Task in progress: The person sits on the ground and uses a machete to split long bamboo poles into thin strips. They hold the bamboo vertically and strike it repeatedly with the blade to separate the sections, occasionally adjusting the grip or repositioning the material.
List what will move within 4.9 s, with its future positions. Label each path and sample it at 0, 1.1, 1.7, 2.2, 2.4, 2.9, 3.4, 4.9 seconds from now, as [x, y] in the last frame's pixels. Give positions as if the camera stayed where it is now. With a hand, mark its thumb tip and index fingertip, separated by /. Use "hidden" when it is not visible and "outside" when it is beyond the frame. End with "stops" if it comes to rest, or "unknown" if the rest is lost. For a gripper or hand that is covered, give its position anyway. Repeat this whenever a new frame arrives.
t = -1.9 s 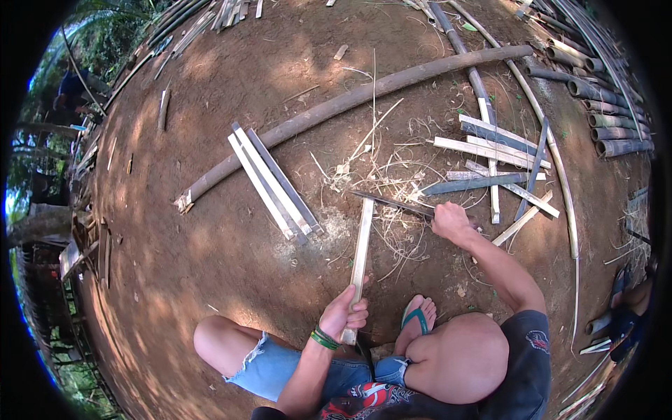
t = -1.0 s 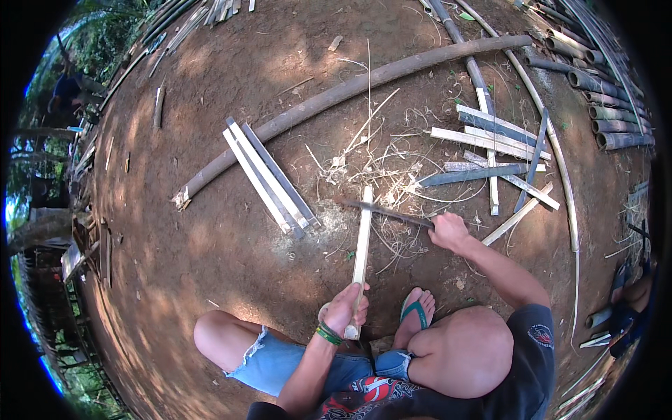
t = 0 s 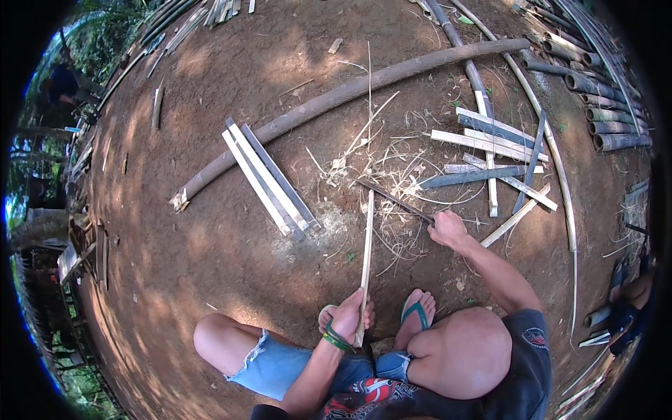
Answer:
machete with dark blade: [404, 206] [410, 198] [399, 216] [386, 270] [402, 219] [403, 248] [379, 271] [414, 244]
left hand: [361, 290]/[368, 301] [358, 288]/[372, 292] [364, 285]/[378, 283] [365, 289]/[376, 286] [366, 287]/[377, 285] [366, 289]/[378, 288] [379, 292]/[381, 297] [375, 291]/[379, 298]
right hand: [430, 227]/[436, 225] [441, 218]/[448, 216] [432, 235]/[441, 230] [428, 260]/[435, 253] [437, 232]/[444, 226] [441, 246]/[446, 237] [417, 280]/[422, 273] [453, 247]/[458, 240]

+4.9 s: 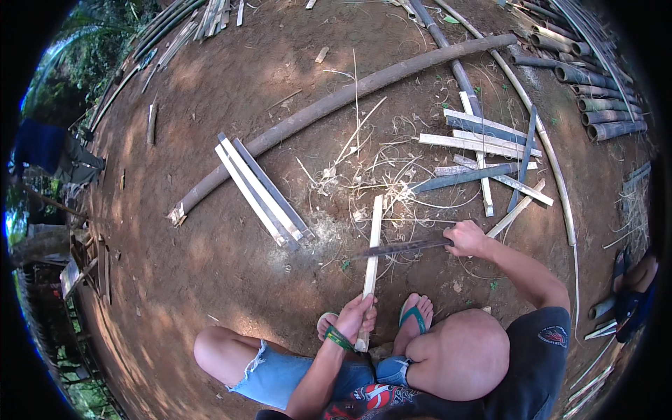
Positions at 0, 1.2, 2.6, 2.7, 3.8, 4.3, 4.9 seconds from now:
machete with dark blade: [410, 247] [416, 204] [405, 241] [405, 239] [406, 228] [420, 201] [366, 284]
left hand: [370, 295]/[375, 302] [363, 287]/[371, 303] [362, 288]/[374, 298] [363, 287]/[376, 297] [370, 292]/[379, 295] [367, 291]/[378, 293] [357, 288]/[368, 296]
right hand: [449, 247]/[453, 241] [447, 224]/[453, 220] [444, 235]/[450, 229] [445, 237]/[451, 230] [445, 231]/[451, 225] [451, 216]/[456, 213] [408, 291]/[413, 284]

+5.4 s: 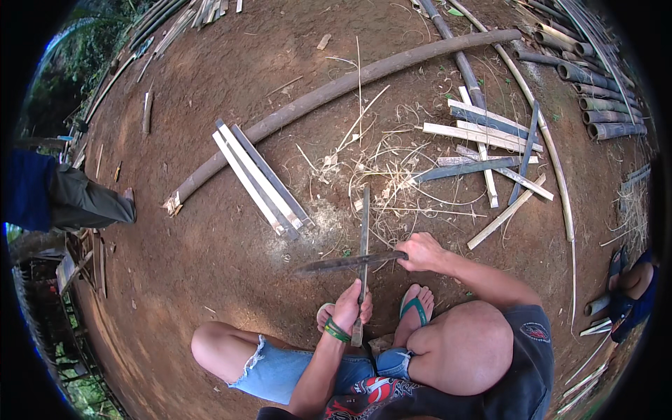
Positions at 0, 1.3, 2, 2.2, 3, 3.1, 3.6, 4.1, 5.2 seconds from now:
machete with dark blade: [363, 260] [369, 210] outside outside outside outside [315, 35] [310, 86] [359, 33]
flat bamboo strip, pale with a green back: [363, 265] [352, 262] [298, 144] [328, 163] [332, 179] [315, 176] [228, 204] [243, 225] [305, 184]
left hand: [357, 279]/[366, 294] [337, 287]/[349, 304] [313, 233]/[322, 236] [335, 243]/[341, 239] [339, 236]/[342, 233] [326, 230]/[333, 227] [257, 208]/[248, 197] [248, 211]/[250, 205] [302, 221]/[317, 207]
right hand: [403, 253]/[406, 249] [419, 206]/[423, 203] [339, 35]/[332, 48] [326, 31]/[325, 35] [394, 27]/[403, 46] [402, 30]/[414, 58] [358, 129]/[356, 119] [333, 145]/[344, 150] [390, 96]/[398, 95]

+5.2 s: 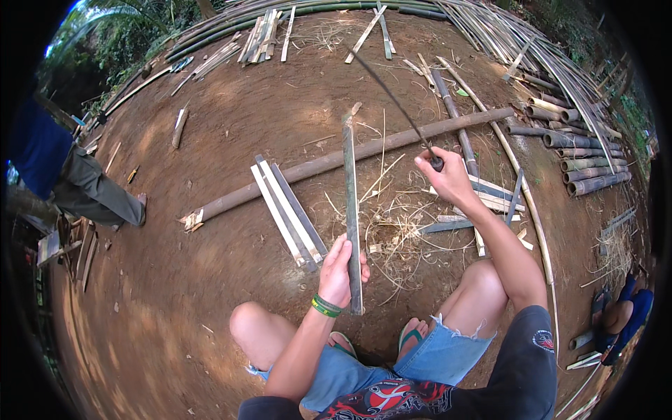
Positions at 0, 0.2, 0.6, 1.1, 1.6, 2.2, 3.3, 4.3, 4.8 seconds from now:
machete with dark blade: [404, 115] [357, 182] [373, 159] [352, 210] [436, 120] [346, 239] [385, 153] [351, 192] [351, 238]
flat bamboo strip, pale with a green back: [353, 215] [347, 210] [369, 225] [367, 239] [384, 242] [350, 221] [368, 225] [356, 228] [363, 232]
left hand: [347, 242]/[358, 235] [346, 235]/[358, 226] [367, 256]/[375, 258] [383, 284]/[377, 276] [386, 303]/[381, 292] [366, 265]/[367, 256] [370, 271]/[377, 255] [354, 259]/[368, 265] [363, 265]/[375, 274]
right hand: [419, 162]/[422, 162] [399, 199]/[406, 197] [413, 177]/[419, 178] [406, 201]/[412, 199] [447, 153]/[454, 155] [392, 218]/[397, 212] [421, 180]/[425, 177] [398, 200]/[406, 198] [407, 217]/[413, 215]

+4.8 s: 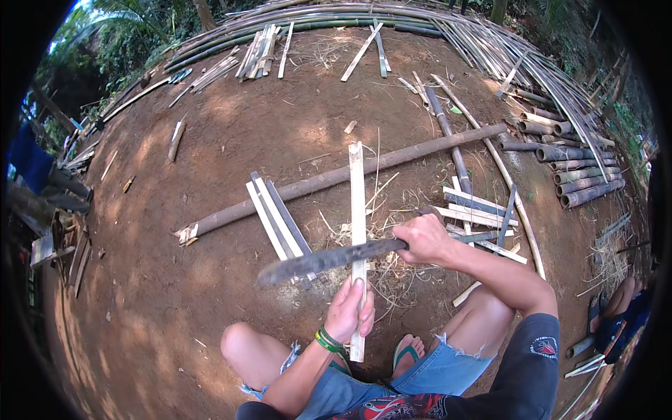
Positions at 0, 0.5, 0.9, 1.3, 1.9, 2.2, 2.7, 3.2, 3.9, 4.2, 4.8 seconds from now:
machete with dark blade: [346, 255] [403, 152] [345, 222] [374, 172] [429, 131] [423, 117] [416, 165] [388, 222] [410, 255] [393, 206] [452, 151]
flat bamboo strip, pale with a green back: [359, 250] [366, 249] [360, 253] [371, 265] [366, 245] [391, 245] [349, 250] [322, 266] [331, 252] [368, 250] [378, 260]
left hand: [359, 283]/[371, 291] [357, 276]/[370, 295] [353, 281]/[367, 303] [358, 290]/[370, 315] [364, 286]/[371, 292] [382, 292]/[377, 297] [273, 284]/[330, 262] [222, 299]/[284, 280] [287, 248]/[309, 241] [343, 235]/[360, 230] [376, 243]/[376, 232]
right hand: [403, 234]/[409, 232] [425, 187]/[432, 191] [400, 224]/[405, 223] [410, 203]/[414, 208] [428, 172]/[431, 185] [413, 173]/[414, 180] [404, 194]/[408, 201] [402, 253]/[404, 252] [421, 284]/[429, 286] [402, 273]/[411, 267] [420, 200]/[429, 199]

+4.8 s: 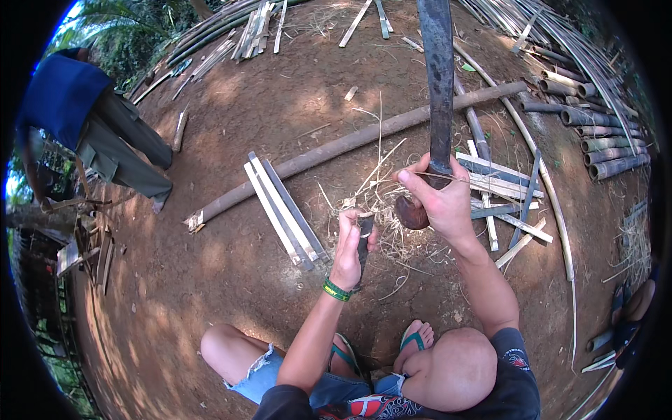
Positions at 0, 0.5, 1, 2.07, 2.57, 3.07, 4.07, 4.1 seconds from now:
machete with dark blade: [441, 110] [386, 149] [436, 141] [394, 251] [387, 249] [384, 236] [410, 242] [392, 248]
flat bamboo strip, pale with a green back: [363, 246] [372, 230] [335, 237] [327, 240] [328, 239] [327, 245] stops
left hand: [357, 226]/[363, 213] [376, 230]/[366, 196] [325, 219]/[329, 196] [272, 237]/[300, 254] [276, 242]/[305, 257] [279, 253]/[309, 265] stops
right hand: [403, 174]/[415, 173] [378, 224]/[389, 217] [438, 197]/[443, 207] [412, 277]/[416, 288] [408, 271]/[413, 288] [409, 269]/[413, 285] [408, 271]/[410, 287] [404, 276]/[408, 291]

